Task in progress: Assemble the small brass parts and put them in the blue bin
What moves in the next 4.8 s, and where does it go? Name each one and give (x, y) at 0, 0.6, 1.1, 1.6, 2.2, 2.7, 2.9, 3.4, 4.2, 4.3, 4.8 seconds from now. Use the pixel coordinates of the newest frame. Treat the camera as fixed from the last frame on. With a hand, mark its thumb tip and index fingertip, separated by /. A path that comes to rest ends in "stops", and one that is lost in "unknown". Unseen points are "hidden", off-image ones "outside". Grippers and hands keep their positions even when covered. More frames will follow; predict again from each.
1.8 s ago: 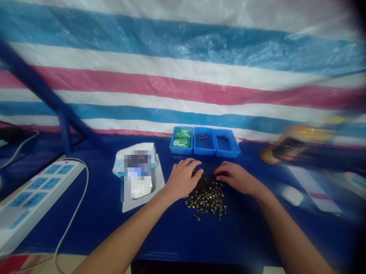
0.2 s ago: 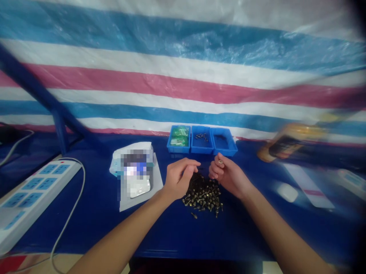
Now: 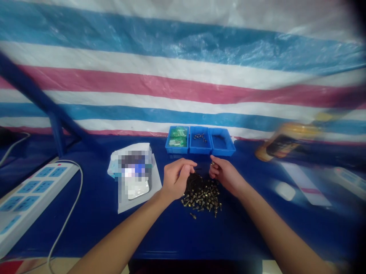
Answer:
left hand: (188, 165)/(197, 167) (195, 164)/(199, 162) (201, 173)/(202, 171) (204, 175)/(203, 175) (204, 175)/(204, 173) (203, 173)/(203, 171) (203, 174)/(203, 171) (204, 174)/(205, 169) (202, 170)/(204, 169) (203, 170)/(204, 169) (199, 168)/(202, 166)
right hand: (211, 156)/(218, 168) (212, 165)/(206, 164) (211, 173)/(207, 176) (211, 166)/(209, 166) (211, 161)/(218, 172) (225, 149)/(223, 149) (215, 156)/(213, 154) (206, 168)/(202, 169) (206, 165)/(206, 171) (206, 164)/(207, 172) (220, 151)/(219, 149)

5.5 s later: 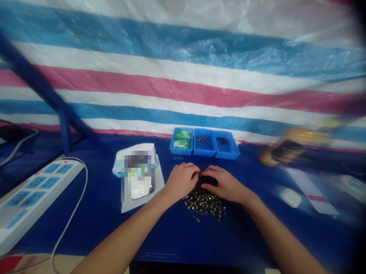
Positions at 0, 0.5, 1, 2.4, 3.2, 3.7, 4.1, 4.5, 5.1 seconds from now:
left hand: (197, 174)/(201, 176) (197, 173)/(201, 174) (205, 171)/(207, 173) (197, 176)/(201, 176) (190, 172)/(198, 174) (189, 171)/(195, 172) (191, 168)/(194, 170) (191, 167)/(195, 168) (191, 167)/(196, 167)
right hand: (204, 186)/(199, 178) (205, 179)/(199, 180) (209, 172)/(206, 175) (212, 168)/(209, 167) stops

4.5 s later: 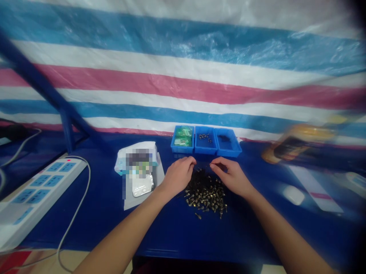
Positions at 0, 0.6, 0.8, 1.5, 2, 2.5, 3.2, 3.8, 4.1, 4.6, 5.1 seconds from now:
left hand: (192, 165)/(196, 166) (193, 165)/(197, 165) (193, 165)/(197, 165) (195, 167)/(197, 167) (196, 169)/(197, 169) (197, 169)/(197, 170) (196, 168)/(199, 159) (195, 167)/(198, 165) (199, 168)/(197, 167) stops
right hand: (213, 166)/(210, 168) (212, 167)/(210, 167) (212, 167)/(210, 166) (212, 166)/(211, 169) (211, 167)/(211, 170) (211, 167)/(210, 170) (212, 166)/(210, 167) (212, 166)/(210, 167) (213, 165)/(216, 174) (218, 158)/(219, 167) (226, 152)/(226, 159)

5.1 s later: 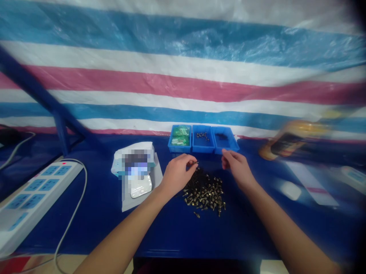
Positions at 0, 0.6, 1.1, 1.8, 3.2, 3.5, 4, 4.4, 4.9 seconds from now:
small brass part: (196, 162) (203, 166) (203, 168) (210, 146) hidden hidden hidden hidden hidden
left hand: (196, 165)/(197, 164) (201, 170)/(202, 169) (202, 171)/(203, 172) (199, 166)/(200, 165) (201, 170)/(202, 167) (206, 173)/(206, 169) (206, 172)/(203, 172) (201, 164)/(202, 162) (197, 163)/(200, 163)
right hand: (224, 150)/(223, 158) (207, 167)/(204, 165) (205, 168)/(203, 171) (215, 156)/(213, 153) (211, 171)/(208, 173) (210, 169)/(207, 169) (208, 167)/(207, 170) (227, 149)/(226, 154) (214, 164)/(210, 162)

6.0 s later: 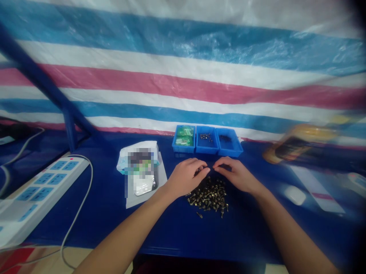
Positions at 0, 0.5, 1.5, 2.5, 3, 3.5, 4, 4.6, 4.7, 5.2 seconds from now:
left hand: (208, 169)/(209, 168) (208, 171)/(207, 173) (209, 171)/(210, 167) (208, 171)/(209, 170) (208, 171)/(209, 171) (207, 171)/(207, 170) (203, 175)/(203, 176) (200, 173)/(202, 174) stops
right hand: (216, 169)/(214, 169) (213, 169)/(212, 167) (215, 166)/(214, 168) (216, 164)/(215, 165) (216, 164)/(216, 165) (220, 158)/(225, 171) (229, 152)/(231, 162) (217, 162)/(215, 160) (213, 168)/(210, 167) (205, 173)/(204, 175)

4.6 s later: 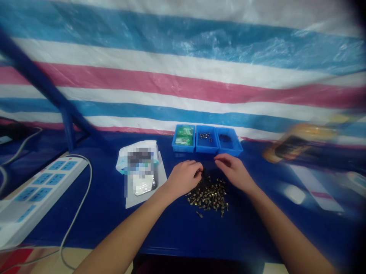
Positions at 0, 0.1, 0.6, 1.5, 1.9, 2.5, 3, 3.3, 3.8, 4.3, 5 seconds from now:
right hand: (216, 161)/(215, 160) (212, 167)/(209, 166) (205, 172)/(204, 174) (206, 171)/(204, 173) (209, 173)/(204, 174) (209, 171)/(207, 174) (209, 173)/(203, 173) (210, 172)/(203, 172) (209, 173)/(204, 174) (209, 172)/(206, 173) (211, 168)/(204, 166)

